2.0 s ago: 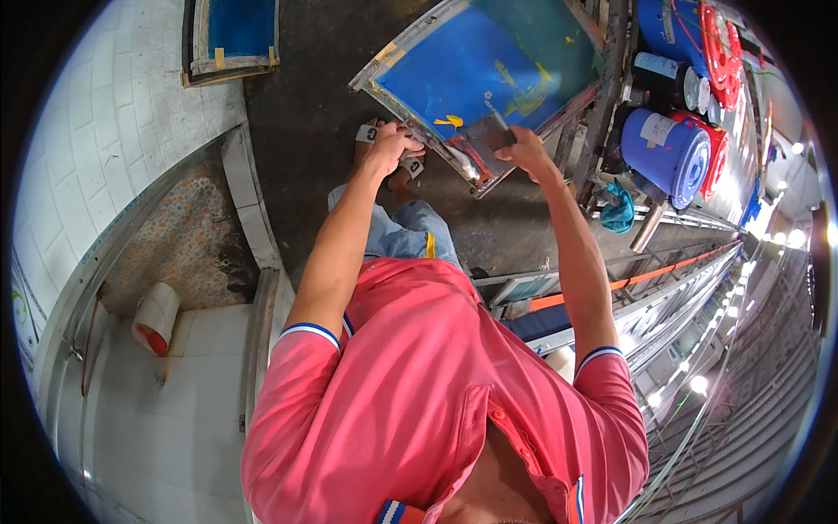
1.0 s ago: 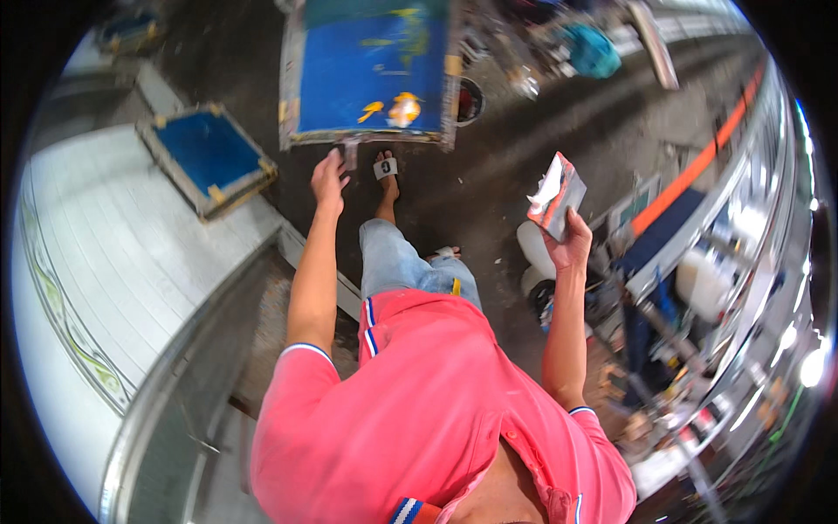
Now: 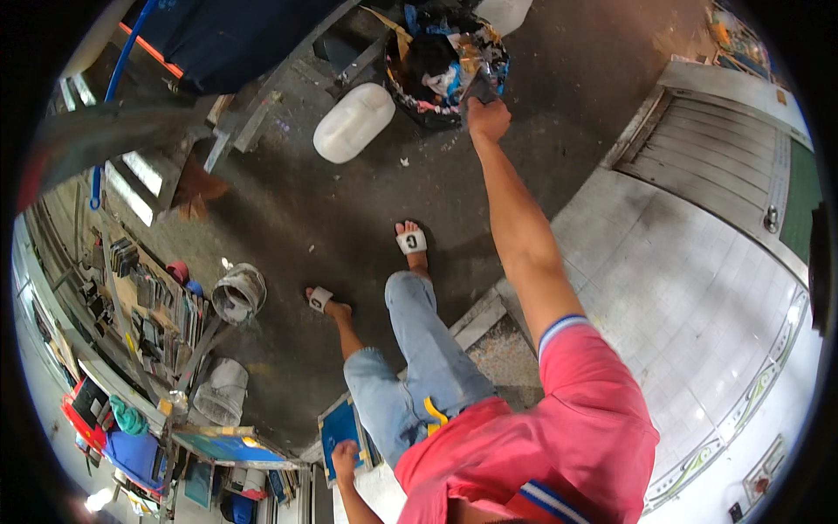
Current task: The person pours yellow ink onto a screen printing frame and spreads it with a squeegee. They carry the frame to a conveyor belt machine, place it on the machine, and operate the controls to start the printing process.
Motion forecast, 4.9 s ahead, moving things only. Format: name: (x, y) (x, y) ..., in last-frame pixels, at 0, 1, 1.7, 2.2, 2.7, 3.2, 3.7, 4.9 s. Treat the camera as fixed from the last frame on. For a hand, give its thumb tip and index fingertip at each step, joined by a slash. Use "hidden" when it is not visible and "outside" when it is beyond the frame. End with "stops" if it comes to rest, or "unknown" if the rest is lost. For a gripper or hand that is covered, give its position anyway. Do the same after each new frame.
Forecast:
gray squeegee with orange edge: (479, 89) (546, 157) (531, 165) (454, 158) (425, 101) (380, 215) (259, 428) (238, 394)
left hand: (352, 445)/(351, 444) (352, 418)/(354, 415) (353, 412)/(354, 408) (354, 415)/(356, 411) (371, 431)/(373, 428) (363, 404)/(361, 399) (283, 452)/(270, 430) (327, 492)/(325, 489)
right hand: (473, 108)/(484, 112) (556, 167)/(559, 153) (540, 194)/(543, 175) (457, 180)/(460, 160) (438, 114)/(417, 100) (389, 236)/(377, 218) (262, 449)/(262, 434) (222, 396)/(208, 384)

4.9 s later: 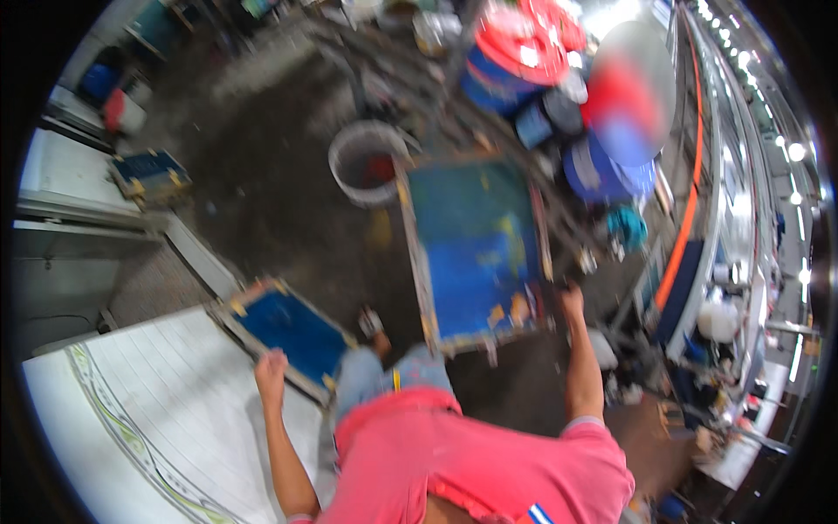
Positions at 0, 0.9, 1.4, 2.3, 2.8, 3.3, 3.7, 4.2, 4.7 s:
small light blue squeeze bottle: hidden outside outside (400, 199) (500, 339) (528, 364) (545, 350) (550, 346) (543, 352)
left hand: (290, 351)/(286, 344) (256, 222)/(256, 221) (216, 226)/(218, 226) (395, 160)/(389, 180) (493, 307)/(486, 309) (506, 315)/(501, 320) (505, 314)/(501, 323) (508, 309)/(504, 318) (510, 309)/(505, 317)
right hand: (563, 296)/(570, 284) (413, 18)/(422, 23) (432, 0)/(450, 10) (386, 216)/(409, 225) (463, 346)/(490, 348) (511, 361)/(520, 358) (534, 343)/(537, 342) (541, 338)/(541, 338) (531, 347)/(535, 343)

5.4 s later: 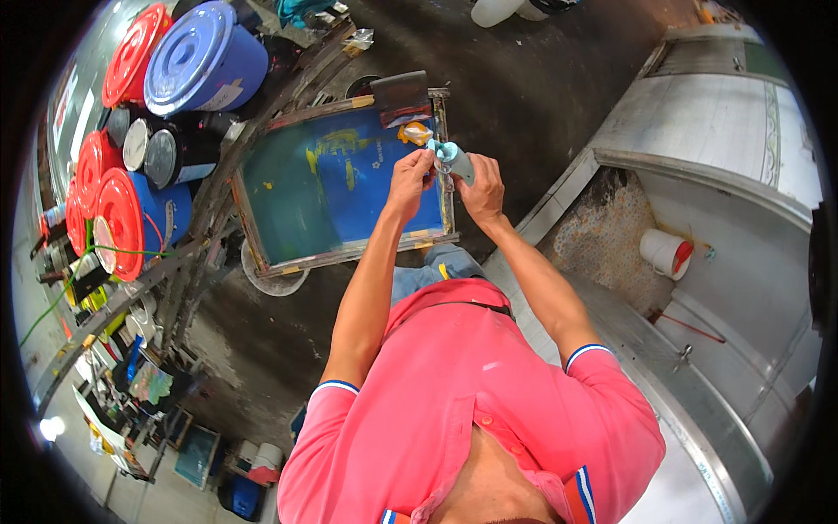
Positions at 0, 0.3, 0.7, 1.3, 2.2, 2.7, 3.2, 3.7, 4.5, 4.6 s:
small light blue squeeze bottle: (456, 161) (472, 172) (475, 183) (486, 192) (369, 204) (218, 281) (159, 251) (51, 218) stops
left hand: (430, 151)/(436, 166) (431, 154)/(433, 170) (434, 165)/(437, 178) (436, 176)/(437, 186) (311, 284)/(324, 291) (362, 352)/(372, 356) (333, 380)/(340, 378) (293, 313)/(299, 317) (385, 102)/(391, 87) (389, 116)/(390, 101)
right hand: (459, 176)/(470, 156) (469, 182)/(477, 161) (474, 191)/(485, 172) (477, 198)/(487, 180) (373, 206)/(377, 180) (215, 300)/(211, 283) (153, 290)/(147, 270) (341, 263)/(344, 250) (545, 146)/(543, 145) (530, 122)/(527, 121)

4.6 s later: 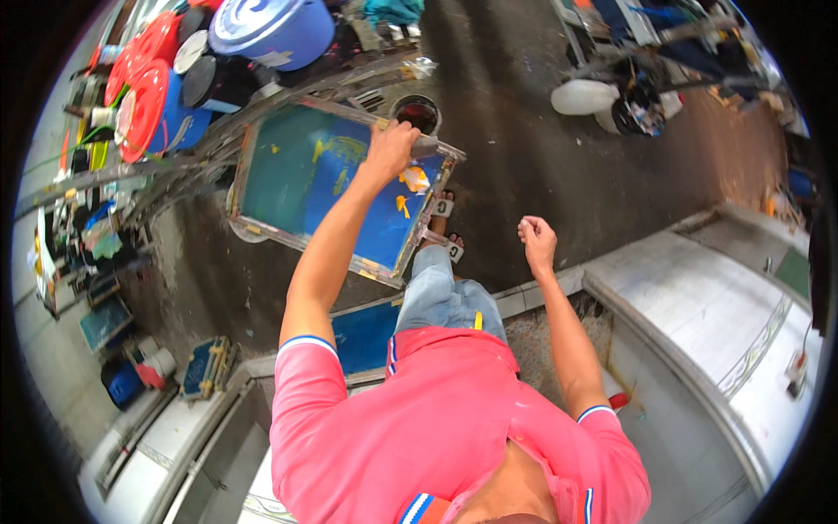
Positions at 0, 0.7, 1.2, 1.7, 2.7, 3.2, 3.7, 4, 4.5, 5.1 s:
blue and green screen printing frame: (338, 186) (346, 204) (386, 241) hidden hidden hidden hidden hidden hidden hidden
gray squeegee with orange edge: (422, 145) (354, 329) (505, 311) outside hidden hidden hidden hidden hidden hidden
left hand: (402, 149)/(411, 136) (338, 346)/(335, 328) (463, 273)/(435, 273) outside unknown
right hand: (524, 221)/(523, 219) (427, 167)/(441, 175) (505, 92)/(502, 104) outside unknown

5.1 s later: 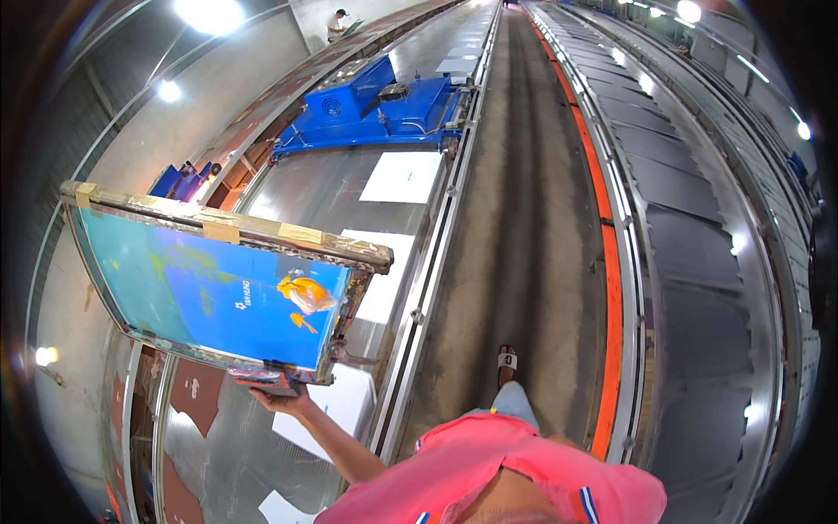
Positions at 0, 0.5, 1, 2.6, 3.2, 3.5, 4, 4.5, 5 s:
blue and green screen printing frame: (216, 286) (263, 223) (270, 224) (466, 109) (379, 119) (351, 109) (366, 156) (398, 67) (485, 49)
gray squeegee with orange edge: (264, 381) (311, 301) (362, 259) hidden (488, 146) (450, 149) (465, 184) (479, 104) (488, 69)
left hand: (253, 392)/(251, 372) (299, 306)/(284, 300) (362, 256)/(338, 272) (505, 122)/(489, 131) (501, 125)/(479, 122) (457, 133)/(442, 128) (466, 170)/(442, 179) (476, 87)/(450, 92) (480, 61)/(478, 67)
right hand: (539, 435)/(541, 437) (492, 164)/(494, 158) (365, 90)/(365, 84) (319, 94)/(315, 100) (474, 83)/(479, 88) (488, 109)/(497, 114) (505, 107)/(511, 106) (536, 108)/(540, 115) (549, 55)/(542, 62)

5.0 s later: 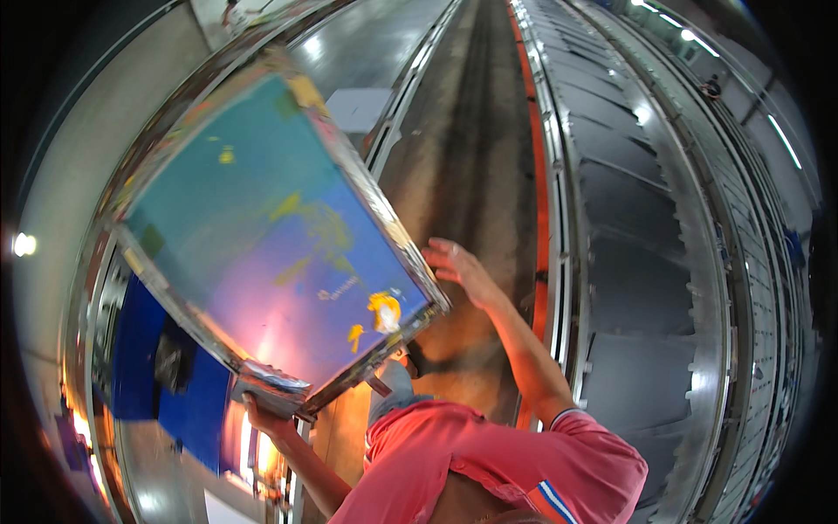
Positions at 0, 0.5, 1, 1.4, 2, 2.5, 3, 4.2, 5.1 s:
blue and green screen printing frame: (275, 242) (482, 114) (475, 57) (452, 40) (425, 25) (393, 35) (395, 42) (399, 34) (399, 34)
gray squeegee with orange edge: (270, 390) (421, 168) (427, 86) (411, 69) (401, 53) (388, 54) (398, 46) (427, 37) (428, 38)
left hand: (242, 398)/(252, 370) (403, 153)/(414, 157) (414, 77)/(425, 81) (397, 63)/(404, 65) (391, 50)/(392, 52) (381, 51)/(378, 55) (398, 44)/(393, 48) (431, 38)/(427, 37) (430, 39)/(427, 39)
right hand: (454, 249)/(433, 251) (552, 185)/(540, 199) (529, 111)/(523, 121) (492, 68)/(493, 80) (455, 34)/(455, 40) (409, 33)/(407, 36) (416, 41)/(413, 44) (415, 36)/(421, 40) (416, 35)/(422, 42)

